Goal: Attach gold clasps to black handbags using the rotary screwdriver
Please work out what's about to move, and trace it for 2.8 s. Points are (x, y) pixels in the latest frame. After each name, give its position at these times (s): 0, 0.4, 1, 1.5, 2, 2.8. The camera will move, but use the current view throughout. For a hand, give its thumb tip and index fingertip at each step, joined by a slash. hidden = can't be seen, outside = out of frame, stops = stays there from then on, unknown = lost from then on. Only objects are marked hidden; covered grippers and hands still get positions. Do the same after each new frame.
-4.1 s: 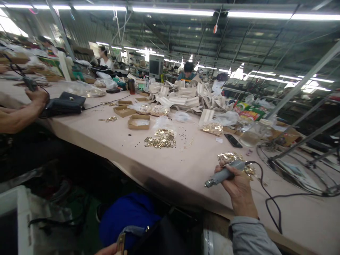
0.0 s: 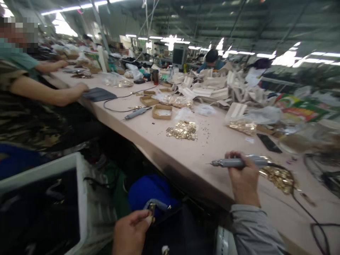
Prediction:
grey electric rotary screwdriver: (239, 162) (228, 191) (219, 198) (218, 199) (220, 210) hidden
black handbag: (175, 234) outside outside outside outside outside
gold clasp plate: (152, 212) (169, 217) (173, 217) (174, 218) (177, 218) (179, 224)
left hand: (156, 215)/(156, 214) (167, 224)/(171, 221) (172, 225)/(176, 223) (174, 224)/(178, 224) (176, 226)/(180, 226) (176, 231)/(182, 231)
right hand: (242, 155)/(245, 155) (220, 181)/(224, 175) (205, 187)/(211, 182) (205, 189)/(211, 183) (197, 203)/(202, 196) unknown

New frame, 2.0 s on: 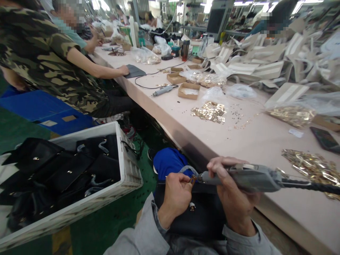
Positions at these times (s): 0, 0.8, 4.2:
grey electric rotary screwdriver: (242, 178) hidden (271, 140)
black handbag: (195, 211) (196, 214) (205, 186)
gold clasp plate: (192, 181) (194, 186) (190, 172)
left hand: (191, 186)/(195, 188) (190, 190)/(195, 191) (193, 169)/(188, 177)

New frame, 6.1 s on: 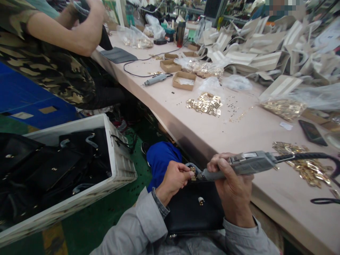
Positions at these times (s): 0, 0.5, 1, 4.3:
grey electric rotary screwdriver: (239, 166) (217, 170) (244, 172) hidden
black handbag: (195, 207) (195, 211) (199, 215) hidden
gold clasp plate: (193, 174) (197, 180) (201, 186) hidden
white plastic crate of handbags: (61, 181) (61, 181) (61, 181) (44, 180)
left hand: (195, 174)/(192, 176) (199, 176)/(194, 182) (202, 186)/(203, 188) (120, 172)/(114, 174)
right hand: (219, 160)/(222, 160) (188, 179)/(195, 160) (235, 193)/(226, 164) (129, 175)/(130, 176)

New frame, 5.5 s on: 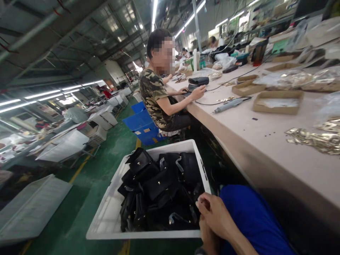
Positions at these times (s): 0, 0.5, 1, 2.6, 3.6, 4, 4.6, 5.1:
black handbag: hidden hidden hidden (173, 211) outside outside outside outside
right hand: (198, 203)/(200, 209) (204, 205)/(207, 212) (199, 208)/(202, 212) (205, 207)/(203, 199) outside unknown

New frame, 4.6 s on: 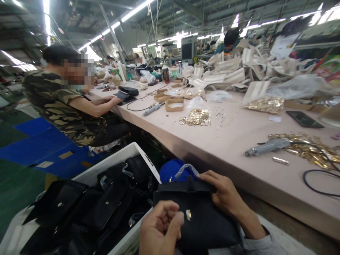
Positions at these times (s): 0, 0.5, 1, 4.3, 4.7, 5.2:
black handbag: (197, 216) (198, 211) (200, 211) (192, 205) (189, 212) (188, 208)
gold clasp plate: hidden hidden hidden (302, 173) (200, 192) (194, 198)
left hand: (184, 216)/(180, 210) (195, 188)/(195, 188) (200, 197)/(199, 187) (199, 196)/(193, 196) (198, 194)/(195, 192) (192, 192)/(191, 189)
right hand: (216, 193)/(197, 178) (216, 194)/(199, 179) (215, 192)/(200, 179) (297, 176)/(300, 172) (204, 197)/(204, 191) (198, 199)/(194, 186)

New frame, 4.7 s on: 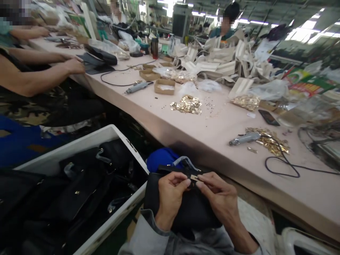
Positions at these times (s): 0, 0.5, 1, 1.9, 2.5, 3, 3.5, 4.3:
black handbag: (183, 198) (182, 194) (182, 194) (179, 192) (181, 193) (181, 191) (180, 192) (182, 195)
gold clasp plate: (194, 178) (187, 184) (191, 178) (186, 183) (187, 183) (186, 183) (186, 181) (187, 186)
left hand: (193, 181)/(188, 179) (185, 179)/(184, 176) (188, 179)/(184, 178) (187, 180)/(182, 178) (189, 177)/(190, 184) (190, 177)/(187, 183) (188, 176)/(187, 179) (191, 174)/(185, 185)
right hand: (198, 184)/(197, 178) (191, 185)/(187, 173) (192, 175)/(191, 172) (186, 176)/(187, 174) (186, 181)/(190, 189) (185, 186)/(191, 198) (185, 185)/(190, 196) (190, 191)/(189, 185)

